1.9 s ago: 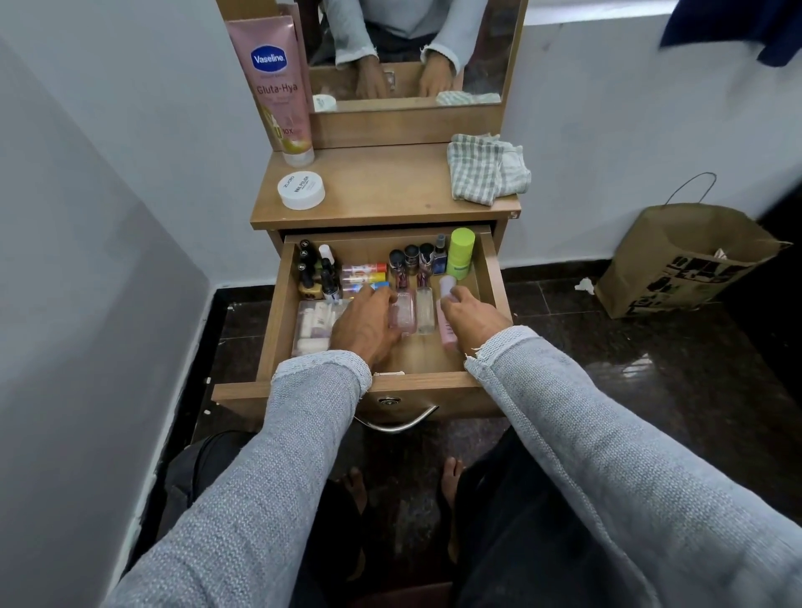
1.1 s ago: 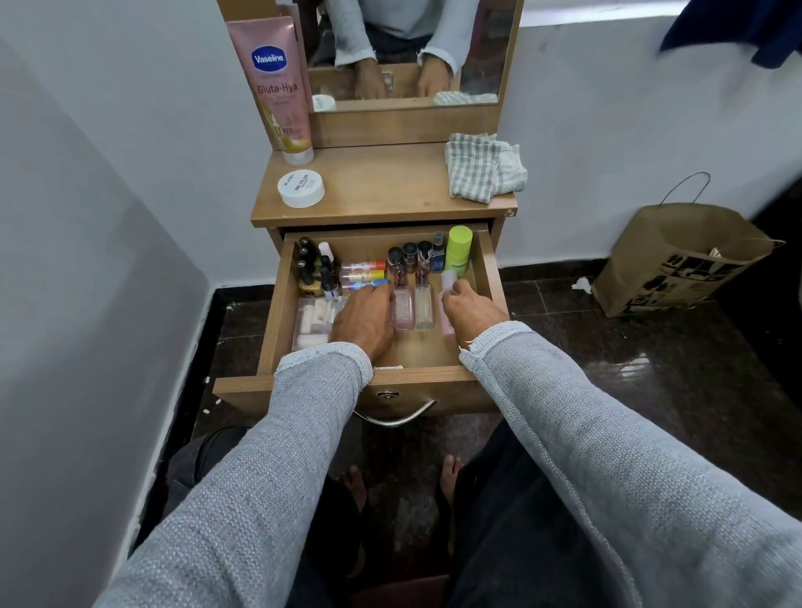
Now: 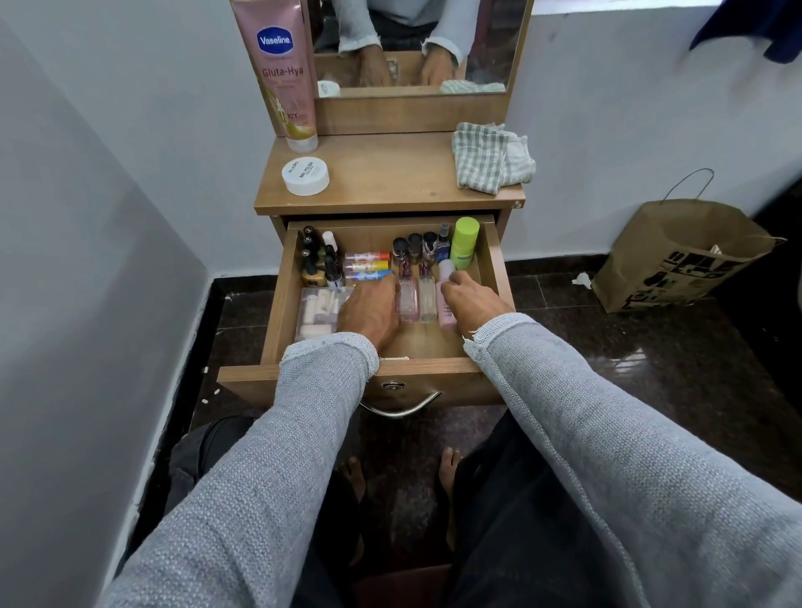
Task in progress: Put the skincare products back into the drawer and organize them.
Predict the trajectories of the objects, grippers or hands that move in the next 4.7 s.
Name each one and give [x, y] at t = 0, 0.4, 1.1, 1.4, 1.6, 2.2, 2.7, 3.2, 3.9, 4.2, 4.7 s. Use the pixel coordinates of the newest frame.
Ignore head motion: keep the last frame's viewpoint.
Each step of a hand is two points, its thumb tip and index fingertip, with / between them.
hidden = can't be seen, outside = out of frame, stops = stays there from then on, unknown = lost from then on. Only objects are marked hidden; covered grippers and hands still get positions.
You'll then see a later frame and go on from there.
round white jar: [306, 176] [306, 176] [306, 176] [306, 176] [306, 176] [328, 180] [387, 255] [379, 301] [338, 308] stops
left hand: [391, 311]/[394, 288] [392, 312]/[395, 290] [342, 275]/[344, 260] [338, 274]/[345, 265] [340, 272]/[346, 266] [340, 270]/[346, 265] [330, 278]/[340, 260] [306, 270]/[319, 252] [310, 269]/[321, 250] [308, 267]/[317, 249] [300, 269]/[308, 248]
right hand: [458, 323]/[448, 295] [451, 331]/[445, 290] [367, 260]/[383, 228] [315, 188]/[337, 163] [292, 189]/[319, 149] [310, 195]/[341, 154] [368, 278]/[396, 235] [371, 326]/[380, 269] [332, 333]/[332, 281] stops

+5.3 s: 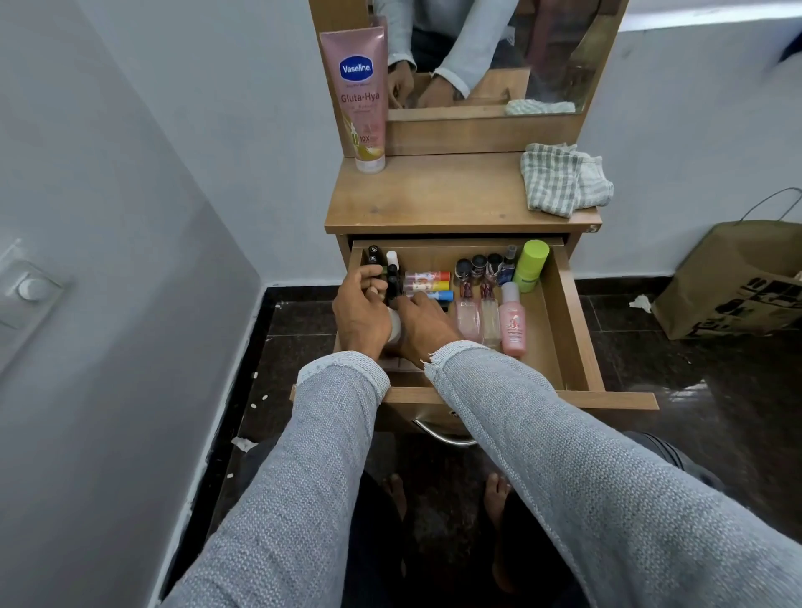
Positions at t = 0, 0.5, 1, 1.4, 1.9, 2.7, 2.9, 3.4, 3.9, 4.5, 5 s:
pink Vaseline lotion tube: [360, 100] [360, 100] [360, 100] [356, 101] [402, 157] [444, 333] [447, 350] [462, 368] [462, 373] [469, 374] [472, 375]
left hand: [369, 289]/[377, 269] [374, 277]/[377, 259] [381, 273]/[383, 256] [380, 274]/[381, 256] [380, 269]/[383, 255] [391, 295]/[386, 296] [394, 322]/[389, 317] [406, 360]/[402, 351] [404, 351]/[397, 343] [408, 358]/[406, 358] [411, 359]/[411, 353]
right hand: [387, 348]/[393, 306] [413, 248]/[426, 240] [359, 114]/[391, 98] [347, 125]/[368, 108] [403, 187]/[406, 178] [464, 335]/[461, 311] [479, 377]/[470, 334] [505, 377]/[486, 348] [502, 371]/[501, 355] [502, 365]/[504, 357] [503, 369]/[496, 354]

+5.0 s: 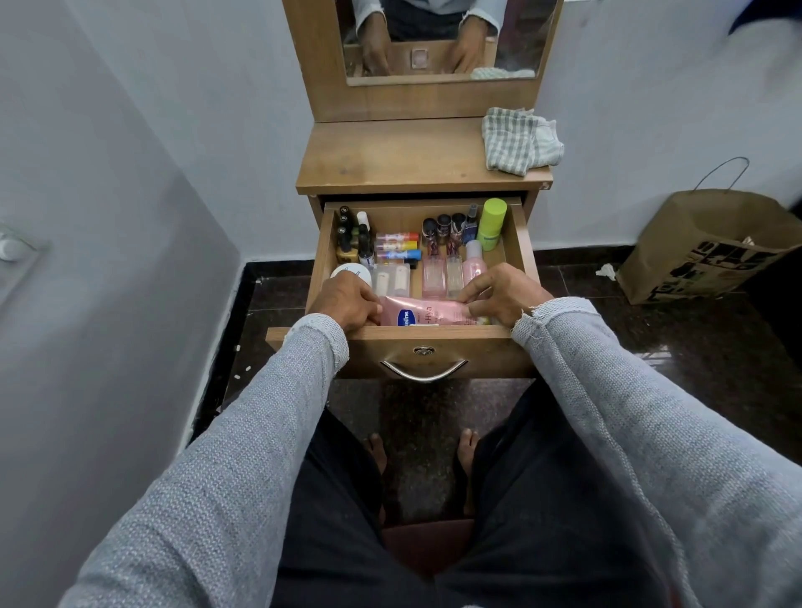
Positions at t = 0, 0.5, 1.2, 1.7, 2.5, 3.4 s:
wooden drawer with metal handle: [422, 291] [422, 291] [422, 291] [423, 290] [423, 264] [422, 226]
left hand: [380, 309]/[381, 304] [376, 308]/[377, 305] [379, 267]/[383, 259] [398, 363]/[408, 372] [394, 333]/[398, 335] [398, 238]/[400, 239]
right hand: [464, 314]/[458, 302] [466, 296]/[462, 289] [464, 258]/[465, 262] [459, 365]/[454, 388] [445, 328]/[442, 331] [440, 231]/[440, 234]

